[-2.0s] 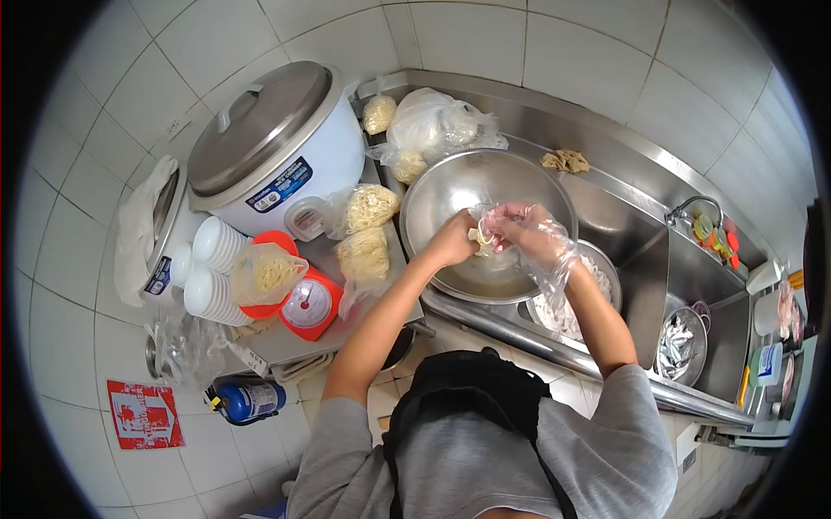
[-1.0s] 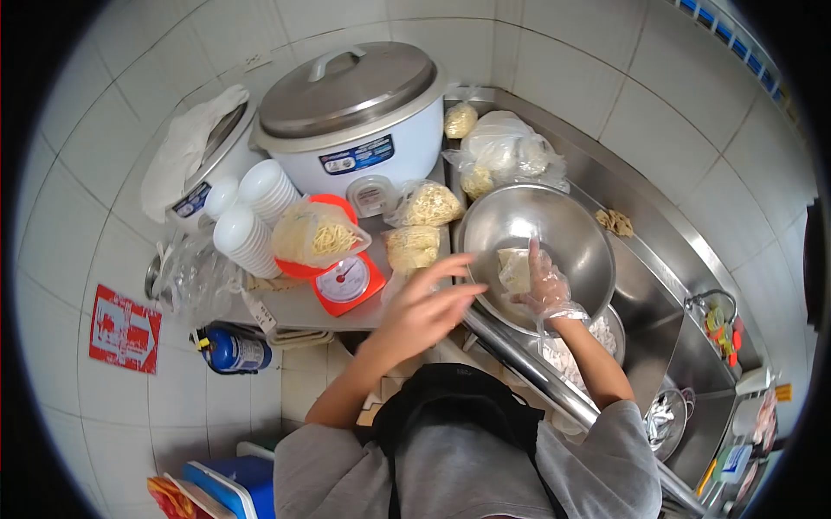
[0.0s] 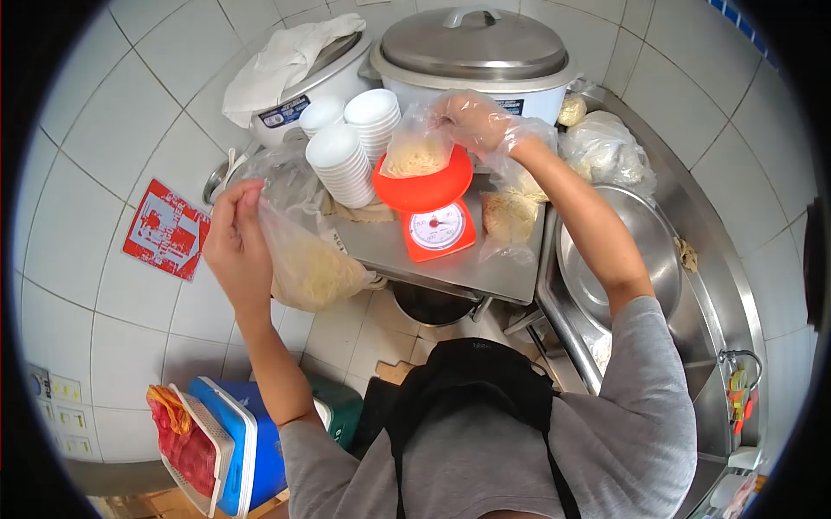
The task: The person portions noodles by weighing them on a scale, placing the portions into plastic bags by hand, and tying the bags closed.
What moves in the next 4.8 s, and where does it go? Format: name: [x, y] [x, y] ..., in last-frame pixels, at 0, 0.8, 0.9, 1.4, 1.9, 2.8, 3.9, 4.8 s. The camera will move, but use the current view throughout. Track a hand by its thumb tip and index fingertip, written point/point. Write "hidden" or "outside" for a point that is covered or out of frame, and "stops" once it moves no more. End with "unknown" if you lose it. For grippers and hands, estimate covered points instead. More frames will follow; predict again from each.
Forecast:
small clear bag of noodles: [415, 153] [424, 166] [424, 166] [424, 166] [450, 155] [622, 277] stops
clear bag of noodles: [312, 266] [349, 277] [349, 276] [352, 278] [380, 269] [519, 268] hidden [514, 276]
left hand: [250, 187]/[255, 183] [297, 219]/[299, 214] [298, 219]/[300, 214] [302, 216]/[302, 212] [344, 194]/[346, 188] [516, 231]/[512, 217] [535, 272]/[529, 241] [519, 254]/[517, 252]
right hand: [444, 127]/[438, 122] [552, 183]/[532, 115] [558, 177]/[541, 118] [552, 183]/[537, 121] [495, 124]/[489, 117] [535, 246]/[534, 236] [489, 246]/[492, 239] [526, 250]/[516, 234]

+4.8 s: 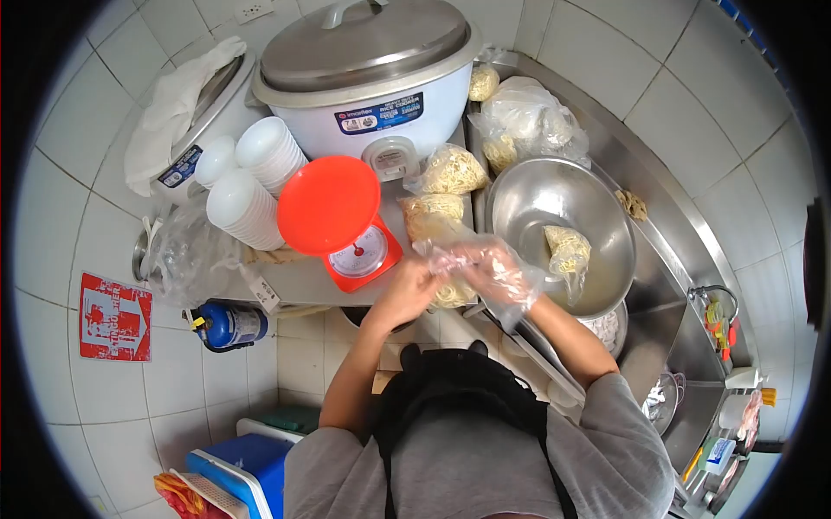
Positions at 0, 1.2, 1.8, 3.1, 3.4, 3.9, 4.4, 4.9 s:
clear bag of noodles: [451, 289] hidden [555, 303] [454, 323] [451, 328] [453, 303] [454, 298] [455, 280]
left hand: [449, 271]/[447, 266] [456, 282]/[463, 266] [494, 349]/[500, 345] [442, 277]/[445, 272] [437, 278]/[444, 279] [449, 273]/[450, 275] [441, 266]/[447, 259] [457, 259]/[454, 248]
right hand: [455, 270]/[439, 255] [471, 283]/[471, 301] [497, 360]/[479, 374] [449, 289]/[454, 281] [449, 287]/[455, 282] [459, 291]/[455, 270] [462, 266]/[451, 257] [476, 252]/[474, 239]

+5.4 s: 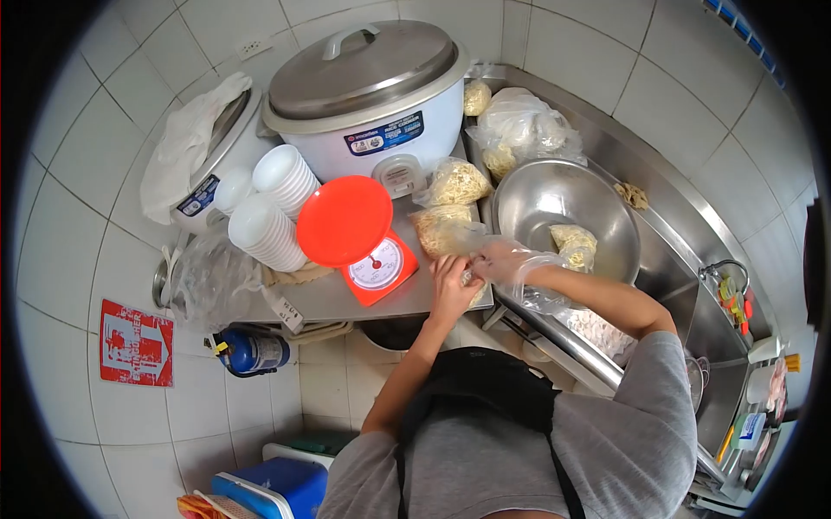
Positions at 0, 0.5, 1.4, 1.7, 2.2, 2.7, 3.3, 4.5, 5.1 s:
clear bag of noodles: [470, 280] [453, 279] [491, 260] [466, 253] [434, 243] stops
clear bag of noodles: [444, 230] [444, 230] [503, 217] [489, 267] [489, 292] [489, 312] [528, 309] [473, 269] [470, 267]
left hand: [475, 278]/[471, 262] [437, 259]/[438, 253] [490, 202]/[487, 199] [498, 281]/[481, 251] [492, 282]/[485, 268] [488, 297]/[497, 283] [491, 316]/[505, 308] [464, 271]/[462, 260] [472, 276]/[472, 273]
right hand: [475, 267]/[480, 265] [473, 225]/[481, 215] [500, 211]/[507, 183] [480, 235]/[484, 231] [472, 288]/[472, 276] [500, 307]/[503, 302] [503, 310]/[477, 304] [475, 293]/[475, 280] [480, 279]/[480, 273]

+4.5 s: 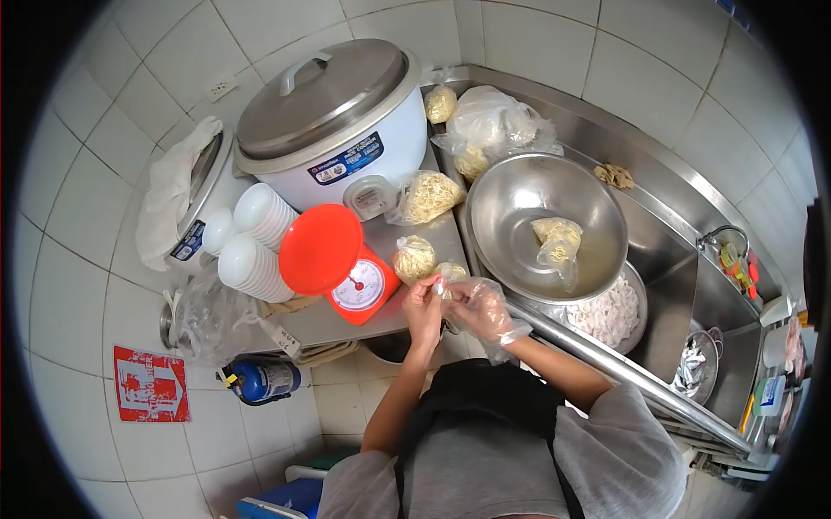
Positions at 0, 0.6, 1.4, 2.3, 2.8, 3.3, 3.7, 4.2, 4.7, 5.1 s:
small clear bag of noodles: [557, 241] [557, 241] [557, 241] [555, 236] [559, 255] [557, 262] [576, 173] [540, 247] [540, 253] [540, 243]
clear bag of noodles: [451, 279] [448, 277] [454, 299] [456, 261] stops
left hand: [441, 282]/[438, 271] [449, 286]/[449, 283] [440, 283]/[442, 277] [513, 270]/[508, 235] [557, 245]/[556, 225] [562, 249]/[563, 240] [593, 203]/[595, 188] [539, 223]/[543, 218] [537, 219]/[539, 219] [536, 227]/[538, 227]
right hand: [452, 303]/[451, 291] [457, 289]/[456, 282] [455, 289]/[451, 283] [568, 240]/[569, 224] [574, 217]/[569, 191] [581, 246]/[579, 253] [623, 216]/[622, 233] [554, 214]/[545, 213] [572, 215]/[571, 205] [539, 231]/[541, 231]

